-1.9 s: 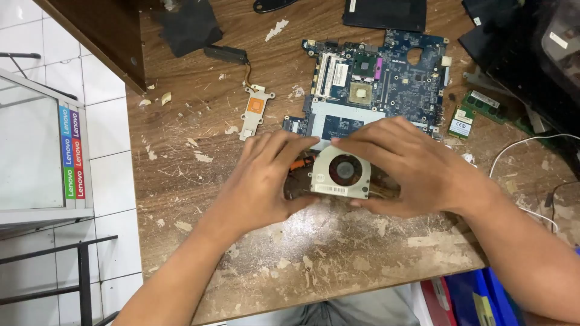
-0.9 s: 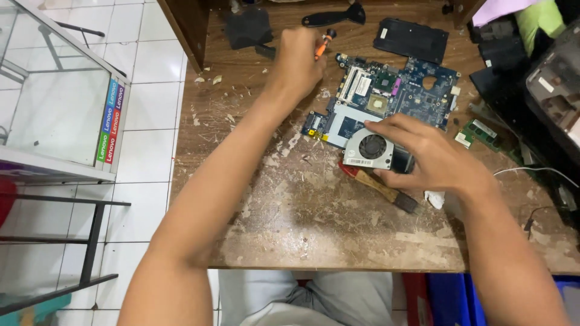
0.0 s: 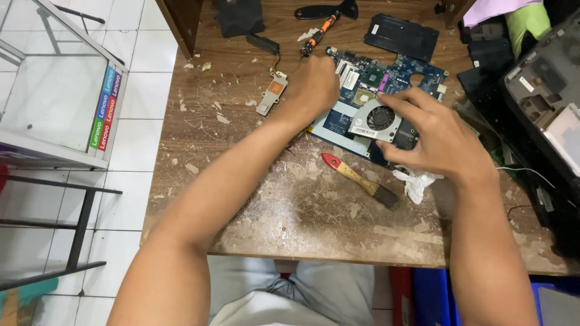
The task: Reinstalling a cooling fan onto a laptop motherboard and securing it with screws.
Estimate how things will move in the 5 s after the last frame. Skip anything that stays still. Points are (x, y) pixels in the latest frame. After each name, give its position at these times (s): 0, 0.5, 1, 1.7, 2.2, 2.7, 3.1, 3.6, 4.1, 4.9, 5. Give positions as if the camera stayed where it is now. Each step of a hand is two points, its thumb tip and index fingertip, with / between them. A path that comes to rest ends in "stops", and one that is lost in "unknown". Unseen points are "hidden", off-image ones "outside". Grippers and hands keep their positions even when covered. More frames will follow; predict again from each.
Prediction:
laptop cooling fan: (376, 120) (418, 86) (499, 64) (338, 143) (363, 106) (340, 149) (331, 163) (334, 190) (328, 198) (354, 206) (356, 209)
blue laptop motherboard: (376, 104) (368, 97) (313, 83) (250, 191) (288, 192) (296, 190) (293, 189) (291, 188) (274, 189) stops
wooden brush with red tip: (360, 179) (360, 179) (360, 179) (360, 179) (380, 154) (385, 134) stops
left hand: (326, 82)/(329, 96) (315, 73)/(332, 62) (274, 26)/(265, 28) (225, 141)/(221, 132) (278, 141)/(276, 136) (278, 137)/(271, 141) (280, 137)/(272, 146) (283, 140)/(273, 141) (280, 138)/(271, 141) (270, 133)/(268, 133) (271, 134)/(267, 133)
right hand: (380, 146)/(379, 96) (414, 110)/(443, 53) (484, 102)/(539, 33) (354, 145)/(326, 133) (372, 115)/(362, 87) (356, 174)/(337, 118) (346, 187)/(324, 136) (352, 214)/(323, 170) (349, 224)/(316, 177) (353, 205)/(348, 202) (350, 201)/(358, 206)

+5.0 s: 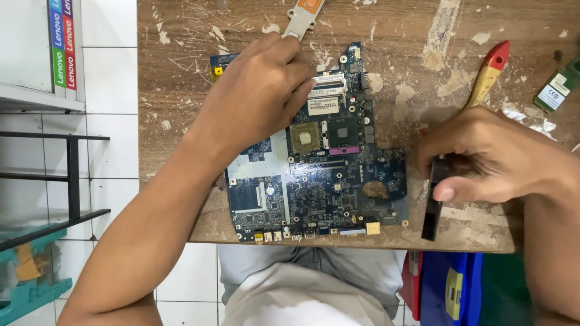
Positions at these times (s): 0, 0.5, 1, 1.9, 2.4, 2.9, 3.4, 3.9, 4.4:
laptop cooling fan: (435, 197) (420, 188) (416, 177) hidden (422, 117) (412, 159) (393, 182) stops
left hand: (309, 83)/(303, 82) (351, 112)/(358, 103) (375, 211)/(416, 118) (381, 175)/(409, 96) (438, 158)/(465, 178) (379, 191)/(408, 102) (344, 203)/(335, 176) (344, 213)/(317, 193) (343, 213)/(323, 193)
right hand: (437, 194)/(427, 187) (413, 169)/(429, 180) (416, 148)/(427, 158) (421, 114)/(438, 52) (459, 153)/(390, 118) (423, 214)/(395, 110) (408, 229)/(373, 156) (399, 232)/(368, 171) (394, 225)/(364, 177)

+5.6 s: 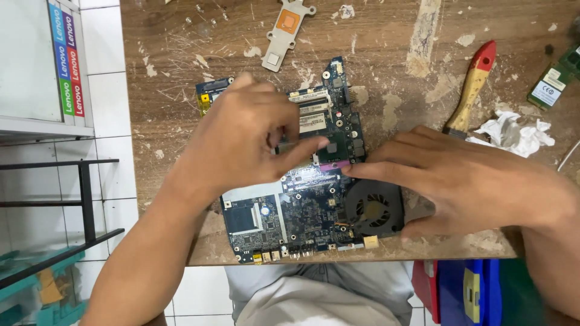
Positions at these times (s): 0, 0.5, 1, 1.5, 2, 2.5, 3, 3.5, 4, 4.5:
laptop cooling fan: (374, 207) (367, 155) stops
blue laptop motherboard: (297, 170) (297, 170) (297, 170) (295, 145) (284, 132) (287, 126) stops
orange and black screwdriver: hidden hidden hidden outside (404, 95) (416, 97) (413, 103) (413, 111) (430, 115) (441, 114)
left hand: (328, 146)/(290, 150) (291, 79)/(277, 79) (305, 109)/(305, 87) (302, 89)/(290, 66) (329, 63)/(338, 50) (357, 105)/(365, 88) (369, 102)/(369, 101) (370, 101)/(381, 102) (369, 102)/(374, 100) (358, 98)/(354, 81)
right hand: (400, 239)/(350, 173) (409, 48)/(395, 25) unknown

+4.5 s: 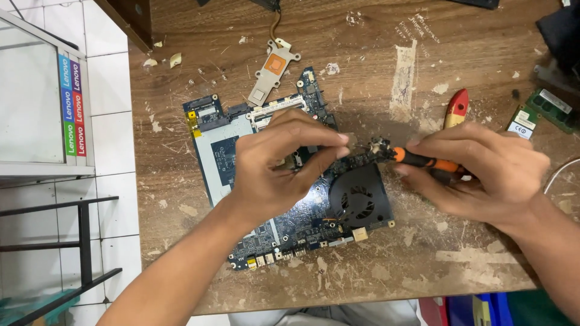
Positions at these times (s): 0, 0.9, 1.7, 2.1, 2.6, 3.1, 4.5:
laptop cooling fan: (359, 197) (359, 197) (360, 203) (361, 200) (360, 199) (364, 209) hidden
orange and black screwdriver: (426, 162) (412, 165) (438, 183) (418, 203) (394, 218) (415, 209) (429, 236)
left hand: (348, 153)/(342, 141) (351, 157)/(351, 152) (366, 228)/(375, 185) (360, 231)/(377, 184) (361, 231)/(377, 183) (400, 250)/(388, 201) (384, 233)/(398, 223)
right hand: (400, 165)/(420, 147) (397, 170)/(406, 157) (447, 198)/(473, 145) (417, 217)/(426, 183) (410, 235)/(402, 223) (384, 233)/(402, 204) (413, 253)/(394, 229)

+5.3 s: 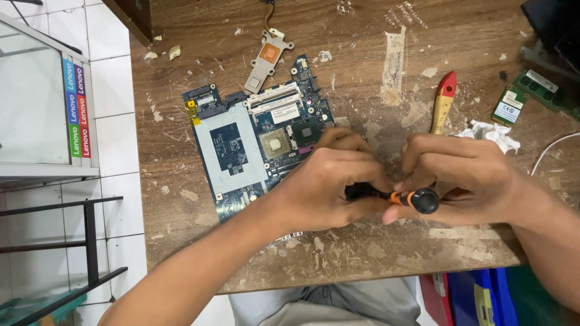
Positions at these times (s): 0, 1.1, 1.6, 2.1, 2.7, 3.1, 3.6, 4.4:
laptop cooling fan: (362, 190) (356, 181) (353, 182) (349, 176) stops
orange and black screwdriver: (411, 199) (429, 181) (451, 134) (441, 126) (470, 119) (477, 125) (473, 127) (427, 120)
left hand: (390, 208)/(385, 197) (381, 219)/(385, 172) (379, 186)/(373, 163) (375, 175)/(375, 167) (351, 138)/(353, 134) (348, 137)/(353, 133) (350, 136)/(357, 135) (338, 166)/(345, 148)
right hand: (390, 227)/(405, 195) (405, 203)/(407, 182) (440, 137)/(464, 111) (442, 117)/(450, 102) (480, 113)/(477, 106) (494, 122)/(513, 104) (482, 126)/(514, 110) (416, 128)/(463, 84)

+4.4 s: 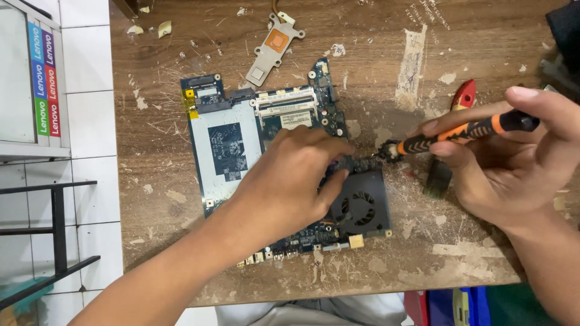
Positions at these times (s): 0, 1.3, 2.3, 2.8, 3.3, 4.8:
orange and black screwdriver: (455, 135) (426, 201) (418, 171) (420, 174) (424, 185) (411, 176)
left hand: (346, 174)/(353, 154) (406, 208)/(430, 177) (393, 181)/(427, 180) (401, 185)/(432, 179) (408, 205)/(423, 193) (395, 183)/(412, 185)
right hand: (438, 141)/(507, 100) (402, 206)/(429, 173) (390, 186)/(386, 164) (383, 194)/(393, 178) (383, 212)/(393, 181) (381, 201)/(378, 177)

